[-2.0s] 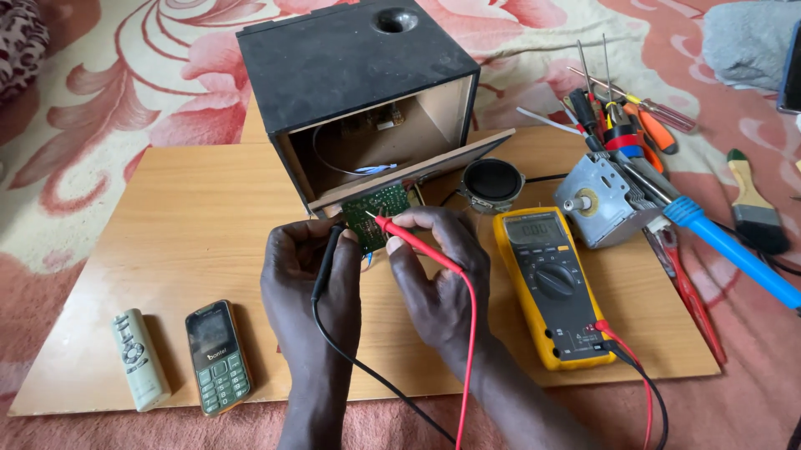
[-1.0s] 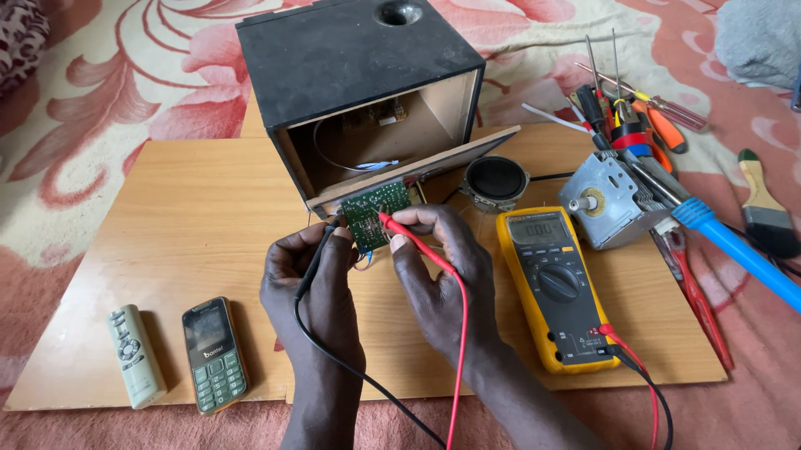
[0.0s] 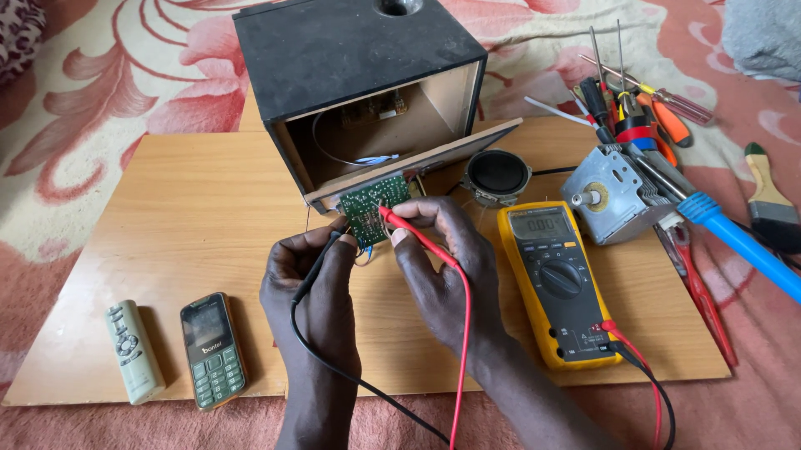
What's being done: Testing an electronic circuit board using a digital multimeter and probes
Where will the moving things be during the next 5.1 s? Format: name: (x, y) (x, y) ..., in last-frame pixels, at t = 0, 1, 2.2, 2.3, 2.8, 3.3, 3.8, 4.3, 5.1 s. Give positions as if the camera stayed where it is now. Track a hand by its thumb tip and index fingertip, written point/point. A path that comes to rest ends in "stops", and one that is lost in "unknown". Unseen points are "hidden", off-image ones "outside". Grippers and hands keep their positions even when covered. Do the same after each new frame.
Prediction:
red multimeter probe: (419, 236) (412, 251) (414, 246) (414, 247) (413, 246) (413, 245) (413, 244) (444, 222) (464, 215)
black multimeter probe: (314, 266) (309, 267) (310, 268) (310, 268) (311, 267) (311, 267) (307, 265) (295, 262) (326, 250)
left hand: (352, 238)/(334, 236) (349, 245)/(332, 239) (349, 245)/(334, 242) (350, 246)/(336, 243) (351, 247)/(337, 243) (351, 245)/(338, 242) (345, 241)/(330, 239) (336, 235)/(320, 231) (356, 222)/(341, 211)
right hand: (399, 230)/(395, 210) (397, 249)/(384, 239) (400, 244)/(388, 235) (398, 242)/(388, 234) (398, 245)/(386, 234) (397, 242)/(387, 235) (397, 241)/(390, 234) (432, 217)/(422, 207) (449, 205)/(445, 194)

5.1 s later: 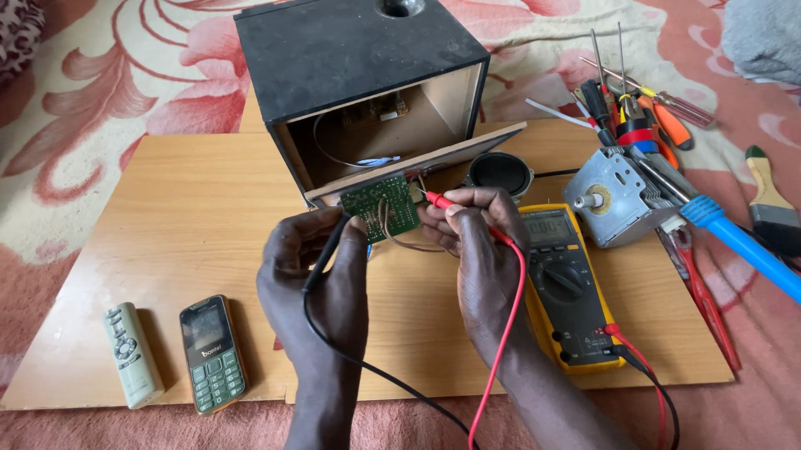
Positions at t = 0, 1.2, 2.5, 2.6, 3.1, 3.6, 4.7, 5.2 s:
red multimeter probe: (466, 217) (444, 228) (414, 234) (411, 234) (414, 234) (414, 235) (413, 232) (410, 228)
black multimeter probe: (327, 252) (293, 253) stops
left hand: (357, 224)/(342, 213) (330, 232)/(330, 227) (345, 227)/(338, 229) stops
right hand: (451, 207)/(446, 196) (427, 222)/(420, 211) (393, 233)/(387, 215) (394, 232)/(386, 215) (390, 232)/(382, 215) (392, 233)/(384, 215) (391, 227)/(385, 208) (391, 225)/(385, 204)

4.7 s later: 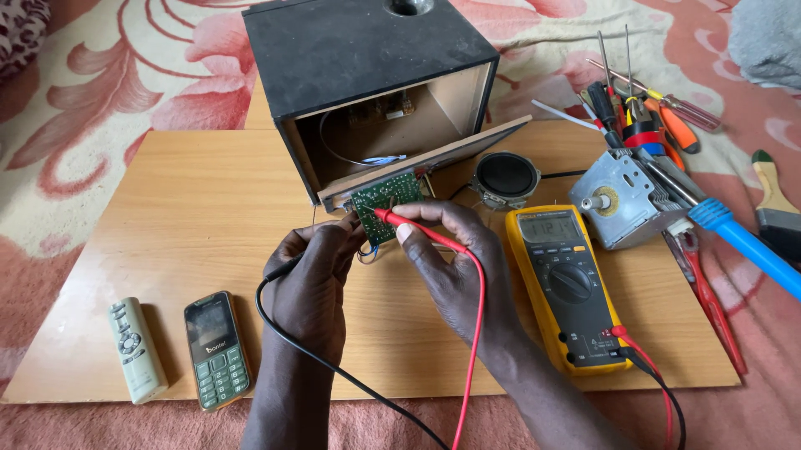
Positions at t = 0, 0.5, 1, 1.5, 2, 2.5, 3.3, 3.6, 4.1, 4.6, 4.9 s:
red multimeter probe: (421, 231) (418, 228) (419, 229) (436, 222) (478, 219) (481, 243) stops
right hand: (399, 227)/(393, 207) (399, 224)/(393, 203) (398, 224)/(392, 203) (419, 218)/(410, 200) (453, 210)/(462, 193) (448, 228)/(453, 212) (443, 233)/(448, 223) stops

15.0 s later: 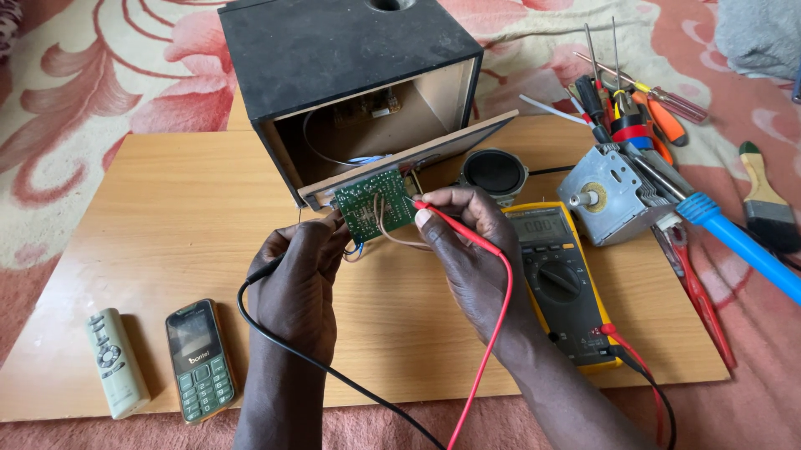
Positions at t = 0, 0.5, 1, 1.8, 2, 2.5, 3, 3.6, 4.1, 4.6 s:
right hand: (421, 213)/(427, 201) (420, 214)/(427, 202) (429, 218)/(434, 209) stops

